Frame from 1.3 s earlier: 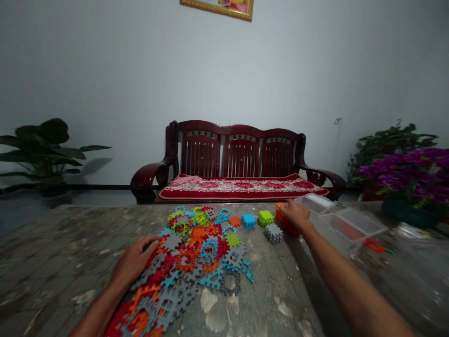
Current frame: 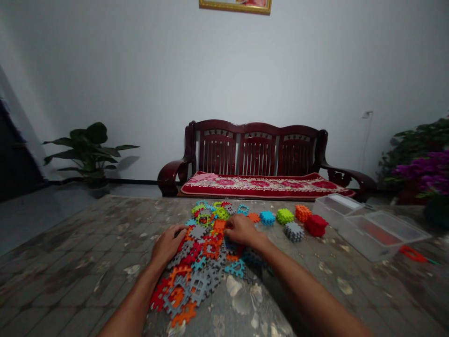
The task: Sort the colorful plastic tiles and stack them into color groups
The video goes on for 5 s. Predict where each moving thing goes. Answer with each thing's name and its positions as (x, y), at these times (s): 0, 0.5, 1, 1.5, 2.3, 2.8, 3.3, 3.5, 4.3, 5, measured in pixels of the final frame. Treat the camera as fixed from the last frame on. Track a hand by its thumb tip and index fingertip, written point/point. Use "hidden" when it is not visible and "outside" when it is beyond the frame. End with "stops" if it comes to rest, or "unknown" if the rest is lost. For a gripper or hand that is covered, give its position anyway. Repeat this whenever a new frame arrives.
orange square tile: hidden (216, 228) (244, 237) (244, 235) (277, 207) (282, 221) (302, 207) (301, 207) (304, 210) (304, 210)
orange square frame tile: hidden hidden hidden hidden hidden (280, 224) (272, 247) (272, 247) (272, 247) (270, 243)
right hand: (228, 230)/(227, 229) (223, 231)/(221, 228) (255, 234)/(247, 231) (242, 242)/(243, 224) (277, 211)/(277, 203) (280, 227)/(277, 217) (299, 207)/(306, 205) (301, 210)/(305, 209) (256, 214)/(260, 204) (274, 252)/(268, 239)

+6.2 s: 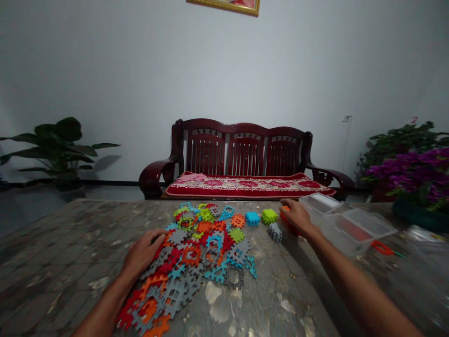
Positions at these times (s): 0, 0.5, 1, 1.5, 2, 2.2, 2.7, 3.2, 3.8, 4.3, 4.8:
orange square window tile: (159, 327) (159, 327) (159, 327) (159, 327) (159, 327) (159, 327) (159, 327) (159, 327) (183, 304) (200, 289) hidden
blue triangle tile: (215, 275) (215, 275) (212, 287) (218, 331) stops
green gear tile: (237, 235) (232, 235) (208, 230) hidden hidden hidden hidden hidden hidden hidden hidden
left hand: (164, 234)/(167, 234) (169, 237)/(173, 232) (167, 233)/(173, 233) (184, 221)/(191, 222) (181, 259)/(182, 233) outside/(172, 273) (185, 295)/(200, 281) (211, 240)/(210, 228) (184, 313)/(190, 287) (202, 288)/(205, 282) (197, 284)/(205, 279)
right hand: (281, 210)/(279, 204) (231, 247)/(236, 229) (226, 238)/(224, 225) (228, 251)/(227, 236) (232, 252)/(230, 241) (231, 252)/(227, 242) (223, 258)/(219, 247) (228, 253)/(223, 245) (227, 257)/(221, 249) (226, 259)/(220, 251) (226, 259)/(219, 252)

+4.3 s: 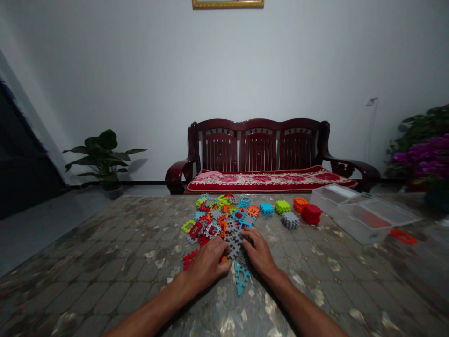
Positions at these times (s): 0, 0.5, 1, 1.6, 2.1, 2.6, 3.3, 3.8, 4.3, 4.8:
orange square window tile: (224, 259) hidden hidden (224, 256) (229, 274) (229, 263) (262, 231) (264, 230) (264, 230) (267, 234)
left hand: (225, 262)/(227, 258) (221, 259)/(227, 256) (216, 267)/(226, 254) (221, 262)/(228, 247) (206, 215)/(205, 202) (194, 220)/(196, 216) (193, 221)/(195, 218) stops
right hand: (243, 241)/(238, 235) (244, 241)/(237, 236) (244, 243)/(237, 237) (245, 245)/(238, 237) (240, 249)/(234, 238) (227, 275)/(218, 257) (262, 234)/(259, 216) (271, 234)/(266, 222) (266, 235)/(267, 223) (274, 240)/(270, 231)

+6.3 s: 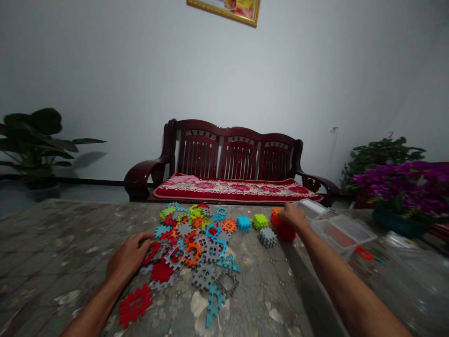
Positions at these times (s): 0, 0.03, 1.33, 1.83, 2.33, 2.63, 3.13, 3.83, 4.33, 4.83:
orange square frame tile: (192, 254) (192, 254) (192, 254) (192, 254) (192, 254) (192, 256) (192, 259) (240, 250) (241, 247) (240, 245)
orange square lattice tile: (229, 226) (229, 226) (229, 226) (227, 224) (223, 224) (221, 224) (217, 224) stops
right hand: (282, 214)/(284, 209) (282, 214)/(283, 209) (207, 241)/(204, 238) (233, 232)/(228, 222) (219, 237)/(210, 225) (191, 265)/(188, 251) (196, 260)/(191, 259) (246, 243)/(239, 241) (250, 249)/(245, 237) (243, 252)/(244, 235)

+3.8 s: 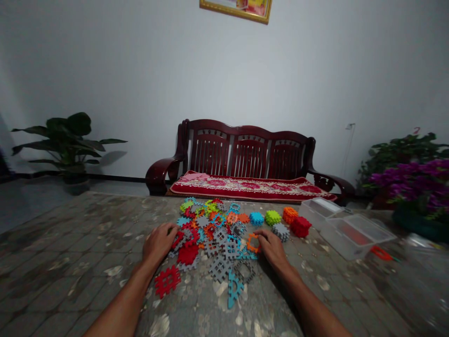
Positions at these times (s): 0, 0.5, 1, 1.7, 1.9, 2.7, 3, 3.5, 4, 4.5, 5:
orange square frame tile: (254, 242) (254, 239) (253, 238) (253, 237) (252, 238) (289, 205) (291, 209) stops
orange square lattice tile: (232, 218) (232, 218) (232, 218) (232, 218) (232, 218) (232, 218) (232, 218) (232, 218) (232, 218) (234, 217) (245, 232)
right hand: (260, 235)/(252, 234) (262, 242)/(257, 230) (256, 244)/(256, 229) (255, 243)/(257, 226) (255, 246)/(257, 226) (289, 208)/(296, 200) (294, 209)/(303, 202) (291, 208)/(295, 203) (243, 218)/(239, 211) (239, 219)/(236, 216) (257, 238)/(248, 227)

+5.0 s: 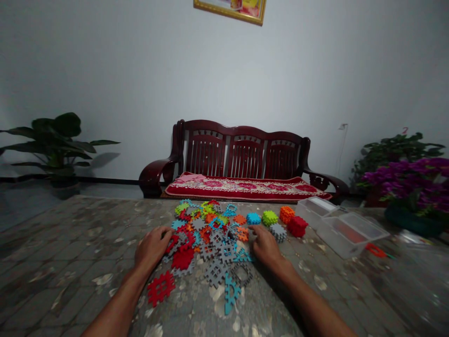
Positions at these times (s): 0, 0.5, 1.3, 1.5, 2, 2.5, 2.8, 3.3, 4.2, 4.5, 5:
right hand: (255, 240)/(245, 229) (247, 242)/(244, 225) (236, 241)/(233, 226) (238, 238)/(234, 236) (245, 240)/(238, 234) (244, 236)/(241, 226) (229, 242)/(228, 227) (228, 256)/(227, 235) (229, 254)/(229, 230) (231, 257)/(229, 230) (236, 247)/(237, 225)

